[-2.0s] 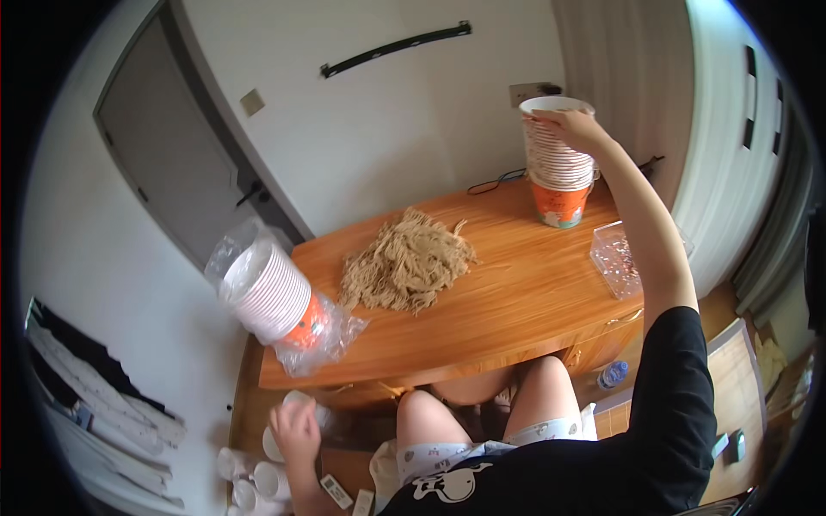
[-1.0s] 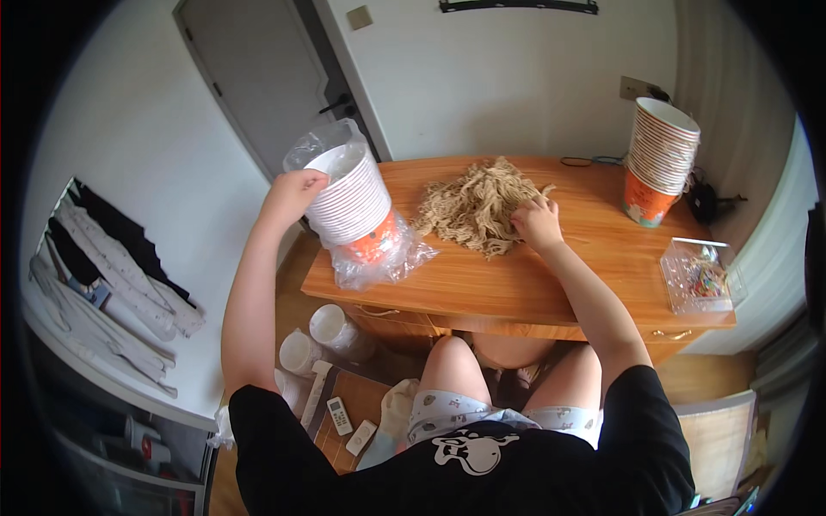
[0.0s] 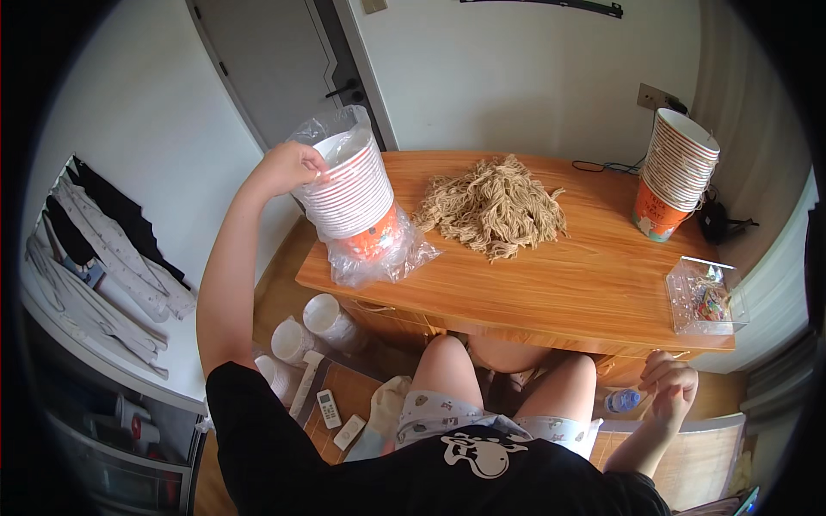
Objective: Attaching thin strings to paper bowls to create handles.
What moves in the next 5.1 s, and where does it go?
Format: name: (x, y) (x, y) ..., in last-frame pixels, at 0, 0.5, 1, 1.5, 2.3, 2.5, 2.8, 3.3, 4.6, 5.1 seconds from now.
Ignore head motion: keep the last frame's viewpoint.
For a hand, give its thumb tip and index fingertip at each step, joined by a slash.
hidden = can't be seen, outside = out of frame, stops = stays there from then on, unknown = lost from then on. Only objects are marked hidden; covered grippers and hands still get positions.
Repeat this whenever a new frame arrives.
orange Halloween paper bowl: (339, 155) (334, 145) (460, 107) (552, 285) (531, 285) stops
thin twine string: (632, 374) (604, 366) (624, 367) (589, 403) (537, 367) (516, 369) (503, 389) (510, 395) (517, 323) (517, 324)
left hand: (325, 178)/(322, 173) (308, 132)/(302, 132) (351, 132)/(348, 115) (492, 278)/(503, 259) (505, 385)/(532, 362) (495, 378)/(509, 384) (487, 387)/(490, 399) (505, 396)/(507, 399) (514, 331)/(506, 332) (514, 332)/(506, 331)
right hand: (667, 394)/(651, 393) (645, 362)/(646, 359) (635, 363)/(633, 345) (612, 408)/(606, 398) (508, 417)/(509, 375) (502, 405)/(501, 375) (513, 391)/(513, 373) (516, 403)/(517, 395) (537, 301)/(542, 295) (534, 305)/(540, 297)

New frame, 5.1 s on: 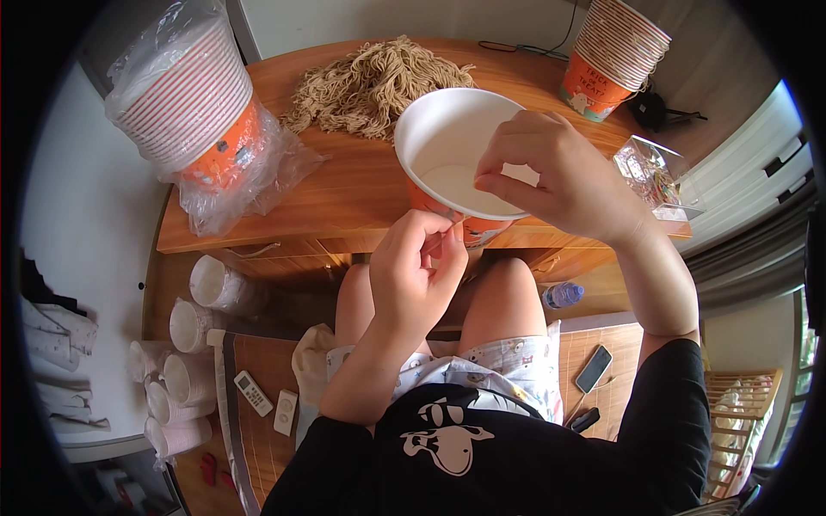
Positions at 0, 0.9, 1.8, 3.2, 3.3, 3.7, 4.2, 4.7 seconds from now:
orange Halloween paper bowl: (461, 161) (461, 161) (461, 161) (461, 161) (461, 161) (457, 159) (468, 158) (487, 159)
thin twine string: (462, 219) (463, 221) (462, 217) (464, 222) (462, 222) (460, 218) (469, 220) (457, 248)
right hand: (487, 185)/(492, 172) (492, 195)/(497, 186) (488, 193)/(491, 182) (495, 190)/(490, 182) (496, 188)/(489, 182) (489, 199)/(476, 191) (496, 212)/(493, 201) (430, 278)/(474, 250)

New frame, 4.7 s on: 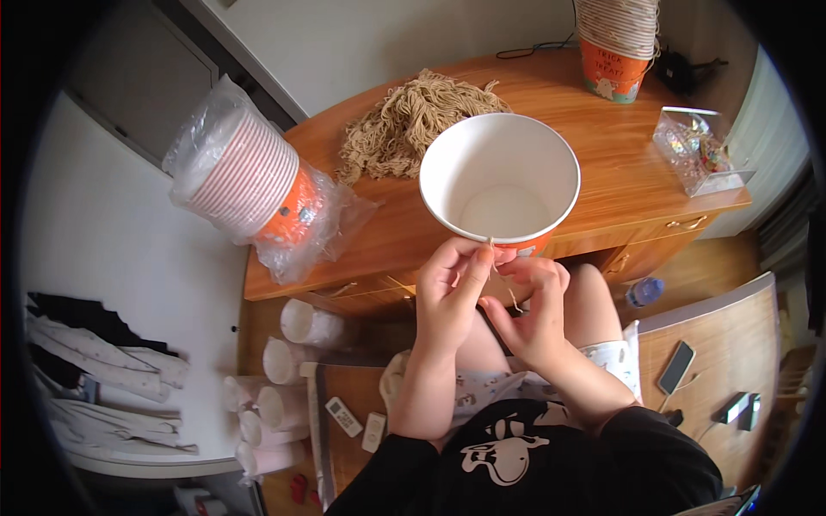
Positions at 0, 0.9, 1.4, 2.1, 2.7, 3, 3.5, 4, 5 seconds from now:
thin twine string: (498, 268) (495, 263) (487, 258) (488, 251) (478, 247) (475, 251) (479, 254) (487, 249) (482, 245)
left hand: (482, 249)/(494, 247) (490, 264)/(491, 252) (477, 262)/(485, 250) (481, 260)/(485, 253) (480, 254)/(472, 250) (484, 256)/(476, 249) (481, 260)/(476, 254) (482, 258)/(473, 248) (486, 255)/(479, 246)
right hand: (482, 299)/(514, 267) (492, 309)/(502, 298) (502, 279)/(509, 260) (504, 270)/(507, 261) (497, 253)/(489, 235) (499, 261)/(489, 245) (505, 259)/(489, 239) stops

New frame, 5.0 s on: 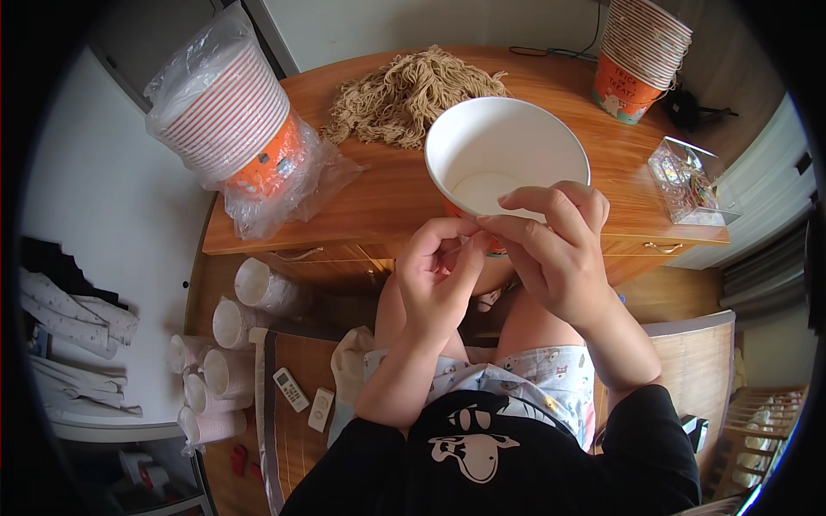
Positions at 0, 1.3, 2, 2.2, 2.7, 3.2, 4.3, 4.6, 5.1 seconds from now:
thin twine string: (479, 227) (495, 228) (495, 232) (493, 229) (495, 228) (501, 226) (508, 227) (515, 225) (518, 234)
left hand: (481, 238)/(475, 227) (482, 241)/(482, 232) (484, 246)/(487, 232) (482, 249)/(486, 234) (490, 241)/(489, 233) (484, 235)/(486, 232) (495, 236)/(493, 230) (499, 232)/(497, 227) (499, 231)/(504, 231)
right hand: (504, 242)/(491, 222) (512, 234)/(511, 222) (507, 251)/(507, 230) (503, 254)/(508, 229) (505, 255)/(511, 225) (516, 249)/(520, 221) (524, 247)/(527, 219) (535, 243)/(536, 216) (529, 254)/(534, 238)

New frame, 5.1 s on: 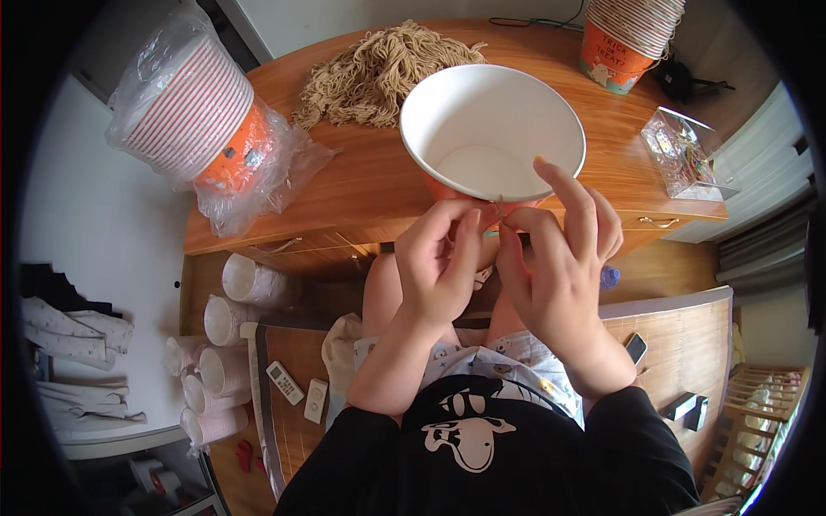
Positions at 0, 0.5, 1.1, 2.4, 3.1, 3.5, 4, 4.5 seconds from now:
orange Halloween paper bowl: (492, 139) (492, 139) (492, 139) (463, 148) (457, 153) (526, 286) (516, 324) (500, 341)
thin twine string: (499, 214) (497, 214) (483, 216) (513, 265) (515, 248) (509, 375) (510, 401) (478, 412)
left hand: (478, 212)/(484, 211) (487, 200)/(497, 204) (472, 224)/(485, 218) (505, 226)/(513, 216) (498, 213)/(481, 179) (506, 357)/(481, 359) (510, 393)/(490, 390) (486, 407)/(460, 385)
right hand: (513, 236)/(516, 218) (496, 240)/(499, 230) (509, 245)/(522, 222) (514, 250)/(540, 246) (517, 267)/(531, 262) (607, 250)/(616, 202) (560, 269)/(554, 257) (532, 294)/(522, 291)

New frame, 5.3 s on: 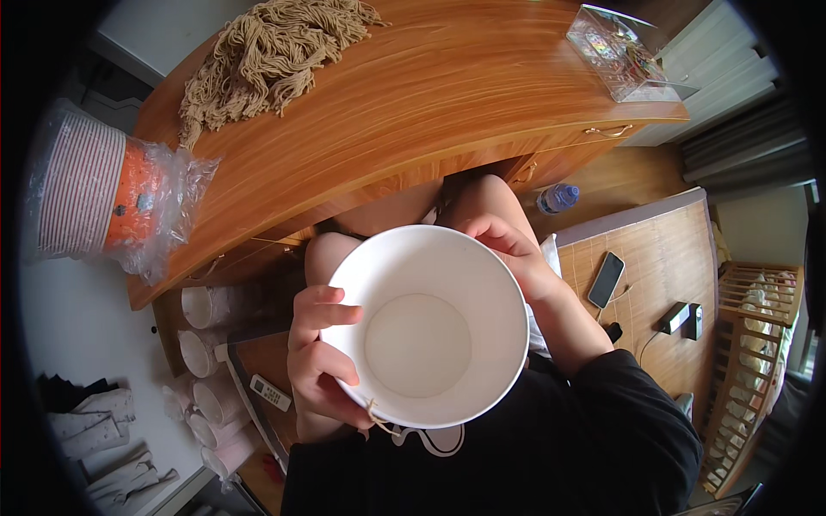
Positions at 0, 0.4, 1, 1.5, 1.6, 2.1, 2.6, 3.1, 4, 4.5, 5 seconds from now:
orange Halloween paper bowl: (426, 325) (433, 342) (427, 317) (418, 319) (415, 322) (414, 187) (342, 212) (329, 104) (333, 115) stops
thin twine string: (377, 418) (368, 426) (393, 414) (359, 406) (324, 392) (247, 255) hidden (377, 261) (484, 189) (474, 200) (429, 62)
left hand: (387, 430)/(354, 376) (374, 433)/(349, 378) (403, 412)/(362, 374) (369, 401)/(345, 357) (337, 409)/(338, 348) (174, 389)/(215, 353) unknown
right hand: (481, 247)/(463, 245) (492, 264)/(486, 270) (679, 51)/(676, 43) (520, 269)/(480, 252) (521, 284)/(497, 276) (456, 283)/(461, 246) (423, 314)/(362, 300) (348, 246)/(268, 192) (383, 187)/(400, 49) (516, 145)/(526, 107) (392, 291)/(356, 259)

